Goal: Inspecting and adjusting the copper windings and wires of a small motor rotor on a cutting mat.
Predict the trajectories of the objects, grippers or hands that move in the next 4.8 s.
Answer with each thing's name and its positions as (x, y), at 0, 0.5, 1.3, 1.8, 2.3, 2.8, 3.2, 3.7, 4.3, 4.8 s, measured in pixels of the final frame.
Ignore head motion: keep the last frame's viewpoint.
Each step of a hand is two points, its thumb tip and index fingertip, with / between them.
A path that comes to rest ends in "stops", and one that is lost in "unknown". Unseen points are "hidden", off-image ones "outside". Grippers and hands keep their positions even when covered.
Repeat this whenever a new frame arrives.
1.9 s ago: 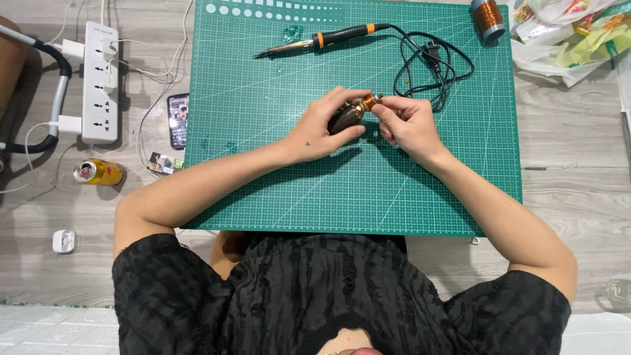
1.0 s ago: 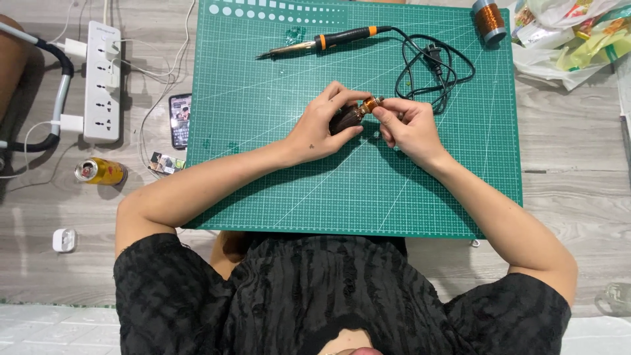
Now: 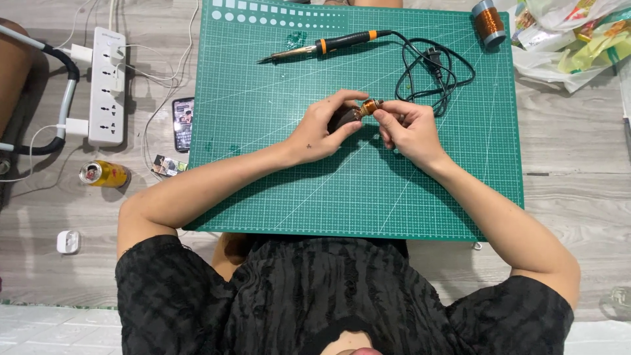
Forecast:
left hand: (359, 122)/(368, 96) (364, 126)/(370, 98) (360, 125)/(367, 93) (355, 119)/(367, 100) (332, 329)/(394, 329) (329, 322)/(318, 347) (363, 137)/(369, 101) (359, 123)/(366, 97) (362, 126)/(365, 97) (358, 123)/(367, 103)

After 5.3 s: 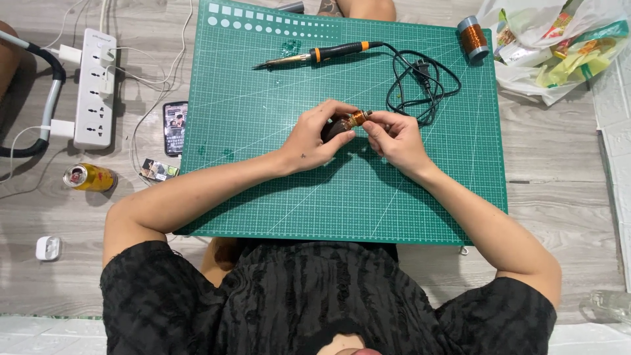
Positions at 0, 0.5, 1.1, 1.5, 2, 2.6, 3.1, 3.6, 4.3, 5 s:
left hand: (354, 131)/(358, 109) (354, 134)/(354, 109) (354, 136)/(348, 112) (352, 129)/(354, 118) (356, 134)/(346, 115) (356, 127)/(355, 115) (357, 134)/(349, 122) (349, 119)/(352, 121) (356, 130)/(363, 106) (356, 131)/(352, 125)
right hand: (367, 122)/(358, 115) (368, 121)/(359, 114) (368, 118)/(357, 111) (368, 116)/(357, 108) (371, 115)/(360, 108) (371, 118)/(361, 107) (370, 116)/(362, 108) (372, 117)/(363, 109) (371, 117)/(360, 112) (361, 133)/(350, 132)

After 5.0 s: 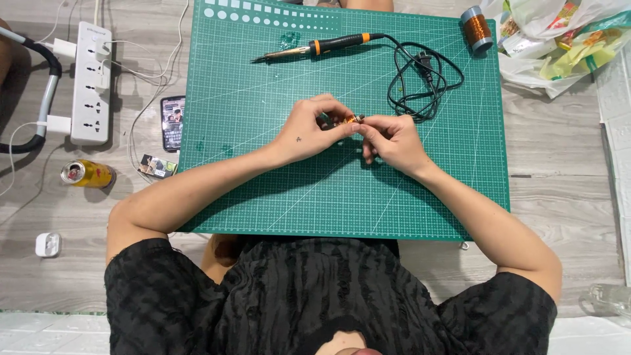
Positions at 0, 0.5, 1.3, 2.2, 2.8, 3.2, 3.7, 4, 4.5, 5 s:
motor rotor with copper windings: (333, 126) (330, 137) (356, 132) (373, 125) (370, 127) (368, 132) (368, 132) (367, 133) (369, 130) (369, 127)
left hand: (356, 125)/(352, 120) (342, 106)/(345, 113) (348, 106)/(345, 103) (350, 115)/(353, 112) (345, 114)/(349, 112) (344, 114)/(346, 111) (345, 114)/(346, 114) (345, 113)/(345, 113) stops
right hand: (361, 128)/(350, 127) (366, 110)/(364, 101) (350, 145)/(362, 120) (372, 134)/(372, 114) (359, 137)/(364, 115) (363, 141)/(361, 119) (357, 138)/(363, 120) stops

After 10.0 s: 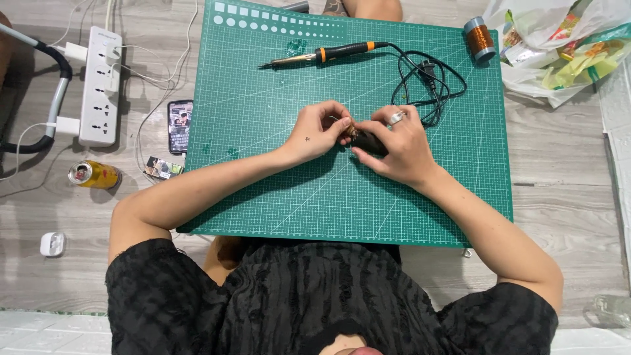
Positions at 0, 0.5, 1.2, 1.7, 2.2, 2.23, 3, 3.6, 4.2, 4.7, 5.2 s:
motor rotor with copper windings: (369, 142) (370, 158) (374, 162) (375, 156) (371, 154) (371, 155) (361, 148) (354, 147) (353, 146) (354, 147) (357, 154)
left hand: (348, 117)/(350, 119) (355, 130)/(356, 132) (360, 138)/(363, 129) (362, 152)/(360, 115) (363, 143)/(362, 122) (363, 143)/(362, 122) (357, 126)/(364, 110) (362, 144)/(365, 107) (362, 148)/(364, 113) stops
right hand: (354, 143)/(356, 125) (365, 134)/(363, 129) (367, 130)/(374, 138) (371, 121)/(378, 129) (372, 118)/(378, 129) (372, 117)/(379, 129) (377, 116)/(377, 129) (377, 115)/(376, 128) (375, 118)/(373, 128) (377, 121)/(375, 115) (376, 125)/(368, 111)

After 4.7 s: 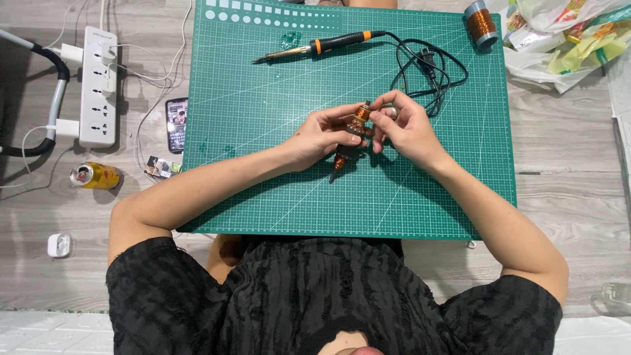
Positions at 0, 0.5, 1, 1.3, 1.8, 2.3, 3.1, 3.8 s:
motor rotor with copper windings: (351, 141) (355, 148) (355, 153) (357, 140) stops
left hand: (358, 143)/(364, 106) (358, 147)/(363, 104) (362, 157)/(371, 111) (363, 150)/(363, 128) (362, 137)/(366, 117) (361, 139)/(364, 117) (358, 139)/(370, 121) (367, 149)/(369, 123)
right hand: (375, 113)/(373, 107) (374, 118)/(365, 104) (371, 122)/(356, 111) (377, 112)/(364, 105) (379, 116)/(365, 101) (384, 119)/(366, 101) (387, 116)/(366, 103) (378, 111)/(371, 114)

